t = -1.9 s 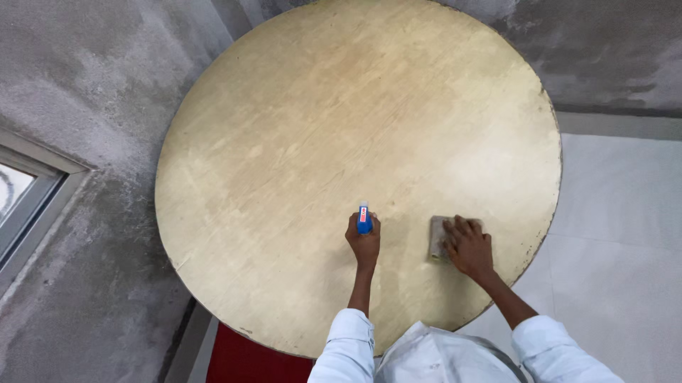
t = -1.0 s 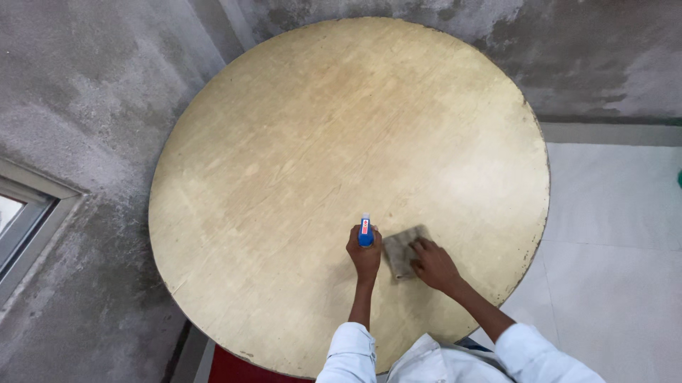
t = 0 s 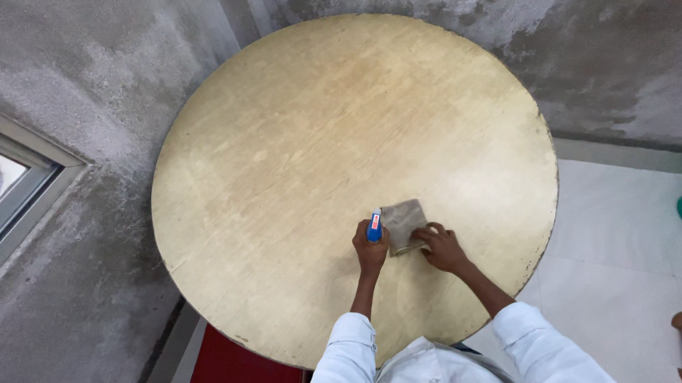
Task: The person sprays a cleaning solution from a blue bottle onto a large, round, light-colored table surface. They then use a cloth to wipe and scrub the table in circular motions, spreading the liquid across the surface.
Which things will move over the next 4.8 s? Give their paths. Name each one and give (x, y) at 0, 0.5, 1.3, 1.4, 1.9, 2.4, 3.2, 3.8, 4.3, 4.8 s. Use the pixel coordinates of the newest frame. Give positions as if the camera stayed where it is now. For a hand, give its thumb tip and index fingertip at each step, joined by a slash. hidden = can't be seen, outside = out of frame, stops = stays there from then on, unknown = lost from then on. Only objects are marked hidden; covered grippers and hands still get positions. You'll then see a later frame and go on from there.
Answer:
spray bottle with blue nozzle: (374, 229) (374, 232) (372, 232) (371, 232) (370, 235) (364, 238) (362, 235) (369, 230) (369, 233) (371, 235)
folded grey cloth: (404, 226) (439, 241) (430, 258) (429, 252) (457, 238) (417, 200) (415, 216) (464, 228) (434, 208) (416, 232)
left hand: (384, 225)/(376, 227) (384, 225)/(376, 228) (382, 225)/(376, 227) (380, 224)/(376, 226) (378, 225)/(377, 225) (369, 227)/(365, 225) (367, 222)/(362, 223) (380, 218)/(371, 227) (383, 225)/(379, 234) (385, 228)/(376, 231)
right hand: (425, 252)/(413, 235) (423, 254)/(417, 235) (420, 264)/(412, 252) (427, 254)/(419, 239) (473, 238)/(478, 229) (416, 215)/(408, 193) (417, 229)/(405, 208) (461, 245)/(454, 221) (431, 224)/(424, 202) (417, 247)/(407, 224)

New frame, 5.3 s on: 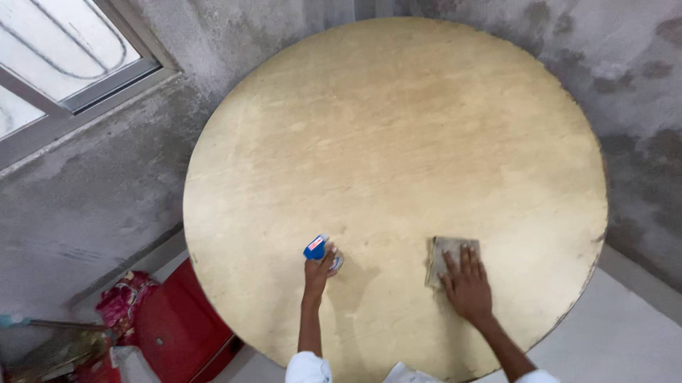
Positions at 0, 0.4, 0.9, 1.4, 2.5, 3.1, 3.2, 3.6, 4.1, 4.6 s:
spray bottle with blue nozzle: (320, 252) (346, 254) (350, 250) (366, 247) (369, 224) (348, 217) (353, 213) (366, 190) (375, 154) (375, 111)
folded grey cloth: (454, 263) (421, 237) (477, 233) (470, 219) (478, 263) stops
left hand: (333, 252)/(332, 245) (361, 252)/(357, 245) (365, 246)/(360, 244) (382, 242)/(377, 241) (383, 222)/(363, 222) (362, 218)/(341, 221) (367, 215)/(346, 218) (379, 194)/(357, 195) (388, 160)/(365, 162) (388, 121)/(365, 121)
right hand: (443, 275)/(449, 251) (418, 252)/(413, 229) (467, 246)/(468, 223) (463, 233)/(462, 210) (466, 273)/(473, 251) (465, 274)/(471, 251) (465, 274)/(470, 250) (465, 278)/(469, 254) stops

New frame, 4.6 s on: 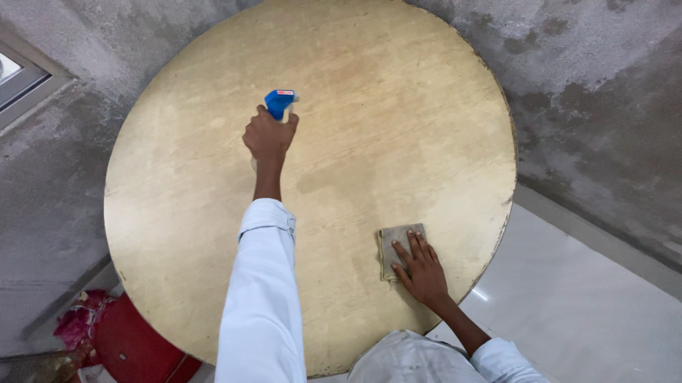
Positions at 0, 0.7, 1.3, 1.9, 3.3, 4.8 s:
spray bottle with blue nozzle: (277, 106) (233, 201) (249, 243) (255, 262) (248, 252) (252, 157)
folded grey cloth: (402, 251) (374, 254) (389, 187) (354, 240) (358, 202) (430, 213)
left hand: (293, 116)/(269, 118) (252, 193)/(225, 196) (267, 232)/(254, 244) (266, 253)/(256, 253) (258, 241)/(251, 246) (269, 153)/(245, 150)
right hand: (395, 265)/(396, 240) (369, 271)/(364, 246) (380, 202)/(382, 176) (346, 255)/(349, 229) (365, 225)/(342, 204) (424, 230)/(416, 206)

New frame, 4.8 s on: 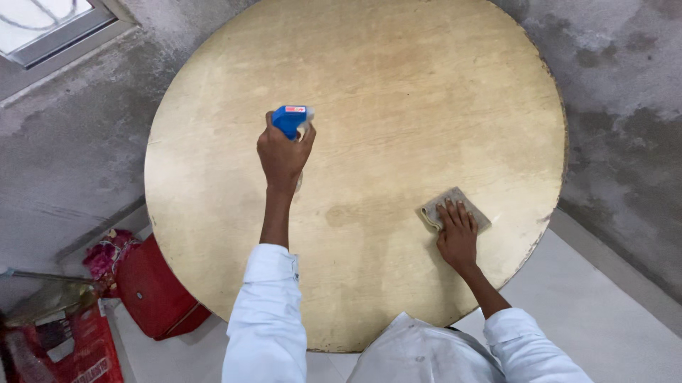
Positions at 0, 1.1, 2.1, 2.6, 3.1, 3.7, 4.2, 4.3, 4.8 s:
spray bottle with blue nozzle: (290, 126) hidden (321, 55) (340, 35) (335, 158) (269, 253) (273, 265) stops
folded grey cloth: (453, 215) (445, 263) (439, 264) (445, 263) (443, 263) (358, 279) (402, 195) (442, 196) (467, 214)
right hand: (443, 231)/(441, 206) (437, 284)/(428, 255) (430, 272)/(421, 246) (439, 283)/(428, 252) (438, 284)/(426, 255) (369, 299)/(350, 278) (402, 213)/(398, 189) (436, 210)/(438, 185) (433, 219)/(457, 198)

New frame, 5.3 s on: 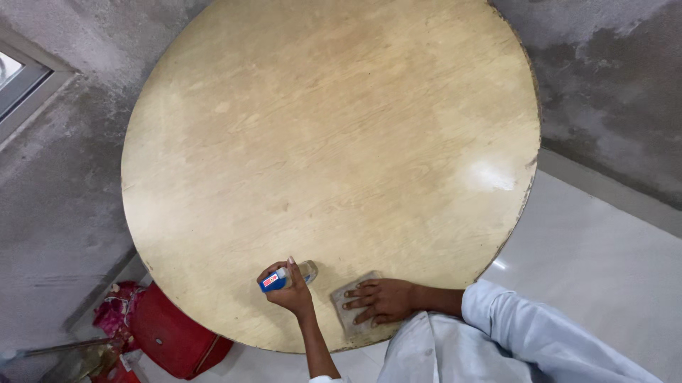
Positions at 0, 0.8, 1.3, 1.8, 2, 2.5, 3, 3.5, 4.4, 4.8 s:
spray bottle with blue nozzle: (281, 278) (285, 272) (358, 210) (372, 202) stops
folded grey cloth: (358, 303) (524, 145) (435, 238) (477, 160) (493, 138) (508, 106) (510, 99) (456, 132) (430, 165) (435, 121)
left hand: (290, 258)/(278, 267) (288, 252)/(285, 262) (369, 193)/(357, 200) (386, 183)/(373, 191) (386, 183)/(374, 191) (387, 183)/(374, 191) (389, 184)/(376, 192) (397, 188)/(381, 194) (391, 181)/(379, 191) (388, 180)/(377, 192)
right hand: (374, 328)/(356, 324) (504, 153)/(512, 132) (446, 263)/(424, 251) (476, 180)/(462, 162) (487, 156)/(476, 138) (495, 117)/(493, 96) (478, 104)/(491, 82) (425, 146)/(438, 121) (437, 183)/(417, 173) (434, 139)/(420, 123)

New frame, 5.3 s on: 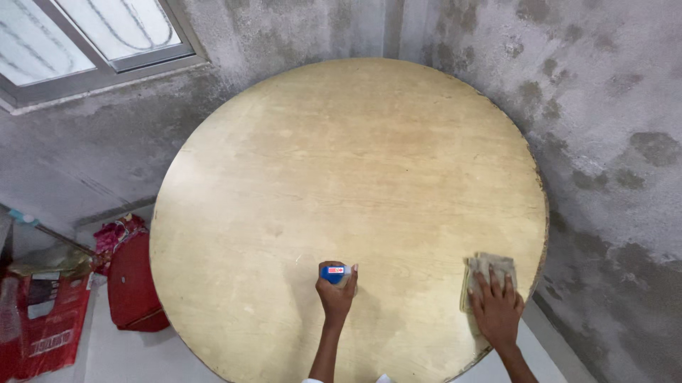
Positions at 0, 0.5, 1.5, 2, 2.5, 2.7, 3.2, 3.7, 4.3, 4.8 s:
folded grey cloth: (488, 282) (393, 296) (447, 277) (395, 306) (388, 240) (410, 220) (489, 223) (409, 248) (484, 197) (462, 274)
left hand: (356, 267)/(342, 269) (359, 271)/(343, 269) (358, 278)/(341, 274) (357, 281)/(342, 276) (356, 274)/(340, 269) (357, 267)/(343, 266) (355, 262)/(343, 264) (350, 254)/(341, 261) (355, 257)/(344, 260) (355, 257)/(345, 262)
right hand: (470, 294)/(477, 272) (381, 314)/(376, 292) (432, 286)/(437, 265) (383, 322)/(384, 296) (385, 253)/(376, 238) (406, 232)/(396, 216) (478, 235)/(476, 218) (406, 269)/(399, 250) (472, 206)/(472, 191) (451, 293)/(448, 271)

